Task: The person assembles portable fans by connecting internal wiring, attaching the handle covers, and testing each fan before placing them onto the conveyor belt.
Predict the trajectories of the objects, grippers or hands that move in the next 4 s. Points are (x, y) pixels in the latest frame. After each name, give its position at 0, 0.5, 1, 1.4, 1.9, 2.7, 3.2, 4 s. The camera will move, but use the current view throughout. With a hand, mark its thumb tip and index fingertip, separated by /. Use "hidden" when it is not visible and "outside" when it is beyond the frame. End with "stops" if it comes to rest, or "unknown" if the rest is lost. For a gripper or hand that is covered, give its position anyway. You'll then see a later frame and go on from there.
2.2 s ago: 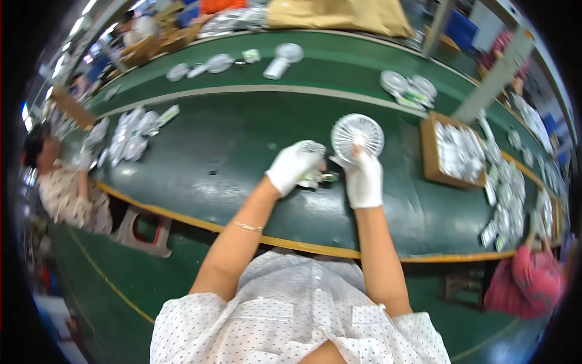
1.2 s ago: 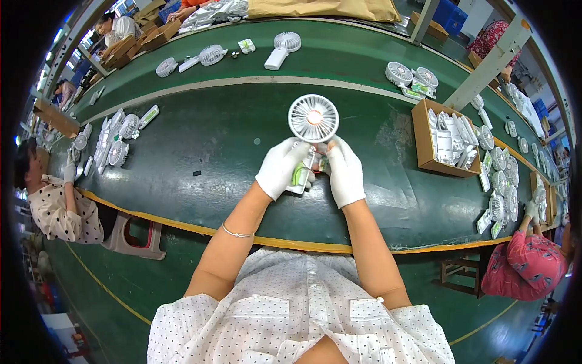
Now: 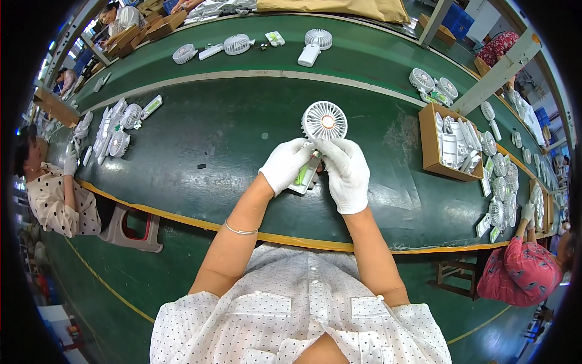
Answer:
white portable fan: (322, 130) (316, 131) (317, 133) (317, 134) (319, 135) (318, 134) (293, 119) (302, 128)
left hand: (313, 143)/(318, 155) (310, 143)/(315, 150) (308, 141)/(319, 150) (305, 141)/(316, 149) (304, 146)/(314, 152) (314, 151)/(320, 156) (301, 136)/(310, 131) (309, 149)/(316, 148)
right hand: (328, 159)/(320, 142) (327, 159)/(320, 144) (325, 157)/(320, 142) (325, 158)/(315, 147) (318, 164)/(311, 151) (320, 162)/(322, 143) (305, 165)/(309, 143) (323, 154)/(328, 142)

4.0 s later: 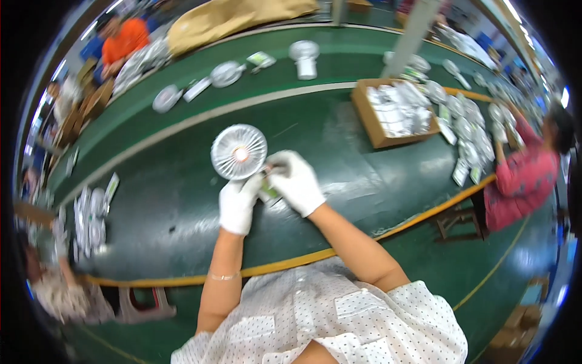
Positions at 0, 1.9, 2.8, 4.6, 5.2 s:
white portable fan: (243, 159) (246, 162) (240, 166) (242, 164) (264, 168)
white handle cover: hidden (327, 178) (332, 189) (267, 193) (270, 198)
left hand: (256, 177)/(263, 172) (257, 181)/(269, 166) (263, 178)/(272, 167) (262, 185)/(268, 164) (280, 199)/(280, 176)
right hand: (271, 176)/(272, 161) (349, 163)/(341, 155) (338, 201)/(341, 175) (268, 203)/(274, 204) (264, 216)/(259, 204)

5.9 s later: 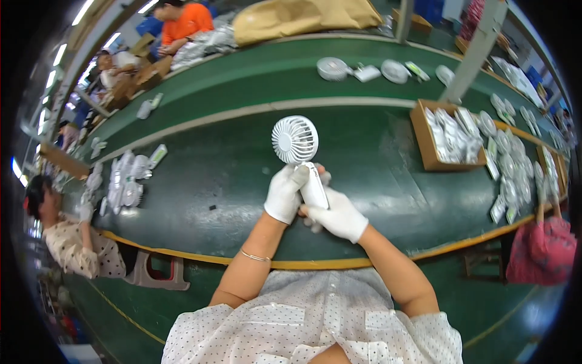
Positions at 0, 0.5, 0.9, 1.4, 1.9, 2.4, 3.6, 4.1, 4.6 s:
white portable fan: (299, 151) (297, 127) (331, 74) (344, 67) (394, 77) stops
white handle cover: (313, 188) (292, 171) (265, 108) (278, 93) (310, 92) stops
white portable fan: (336, 69) (336, 69) (336, 69) (336, 69) (336, 69) (336, 69) (336, 69) (391, 76) (362, 80)
left hand: (306, 165)/(317, 168) (297, 136)/(301, 149) (288, 80)/(279, 93) (293, 72)/(285, 71) (301, 77)/(293, 75) (301, 78)/(294, 77) (352, 73)/(349, 64) (410, 87)/(399, 67) (386, 95)/(377, 70)
right hand: (310, 208)/(308, 209) (339, 192)/(331, 194) (332, 197)/(327, 197) (330, 203)/(324, 200) (337, 201)/(331, 197) (337, 202)/(330, 193) (330, 197)/(326, 187) (330, 203)/(327, 196) (328, 197)/(321, 185)

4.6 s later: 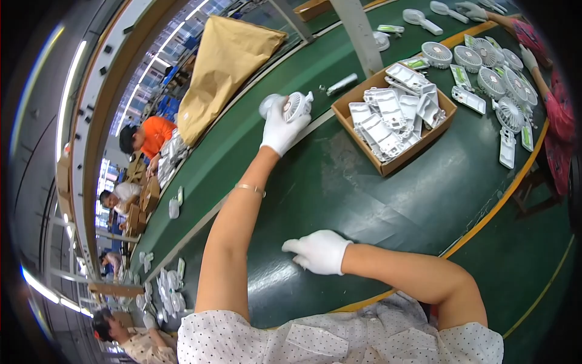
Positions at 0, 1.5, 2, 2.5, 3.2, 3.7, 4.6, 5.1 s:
white portable fan: (296, 106) (215, 314) (214, 314) (212, 320) (202, 335) (240, 252) (240, 276) (248, 257)
left hand: (303, 120)/(282, 100) (263, 294)/(232, 290) (262, 295)/(229, 291) (261, 295)/(231, 291) (268, 282)/(230, 271) (308, 253)/(284, 219) (275, 235)/(282, 224) (300, 245)/(306, 236)
right hand: (295, 261)/(287, 251) outside unknown

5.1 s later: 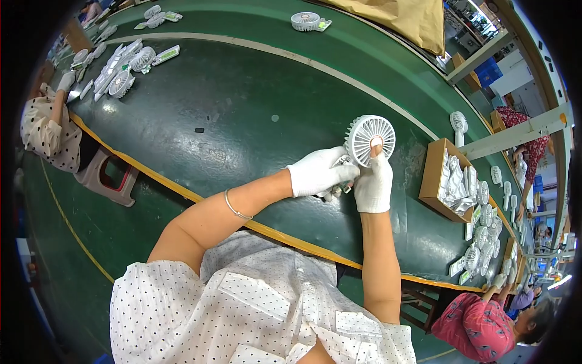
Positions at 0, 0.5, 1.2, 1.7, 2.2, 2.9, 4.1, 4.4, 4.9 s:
white portable fan: (367, 145) (341, 118) (342, 129) (343, 133) (344, 132) (342, 133) (341, 134) (343, 135) (337, 136)
left hand: (354, 171)/(354, 168) (336, 134)/(340, 142) (336, 136)/(341, 149) (330, 153)/(339, 158) (337, 143)/(341, 156) (335, 139)/(341, 154) (333, 142)/(339, 152) (332, 155)/(337, 151) (323, 144)/(331, 148)
right hand: (381, 143)/(365, 136) (350, 155)/(348, 142) (339, 166)/(332, 155) (340, 165)/(337, 149) (354, 162)/(346, 148) (345, 161)/(342, 147) (345, 161)/(338, 144) (344, 165)/(335, 149) (338, 171)/(328, 152)

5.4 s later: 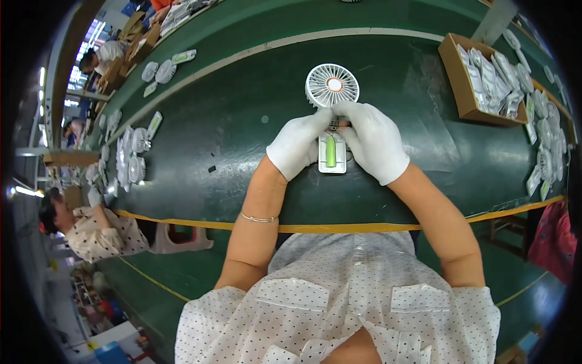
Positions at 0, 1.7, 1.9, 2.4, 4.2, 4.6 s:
white portable fan: (332, 96) (306, 86) (308, 86) (313, 95) (305, 88) (303, 85)
white handle cover: hidden hidden hidden hidden (390, 115) (338, 106)
left hand: (326, 111)/(340, 118) (320, 106)/(334, 98) (322, 108)/(334, 99) (326, 117)/(331, 114) (328, 112)/(333, 98) (330, 109)/(339, 94)
right hand: (345, 128)/(335, 111) (347, 117)/(330, 98) (346, 116)/(330, 99) (344, 125)/(339, 113) (395, 128)/(391, 97) (342, 116)/(338, 91)

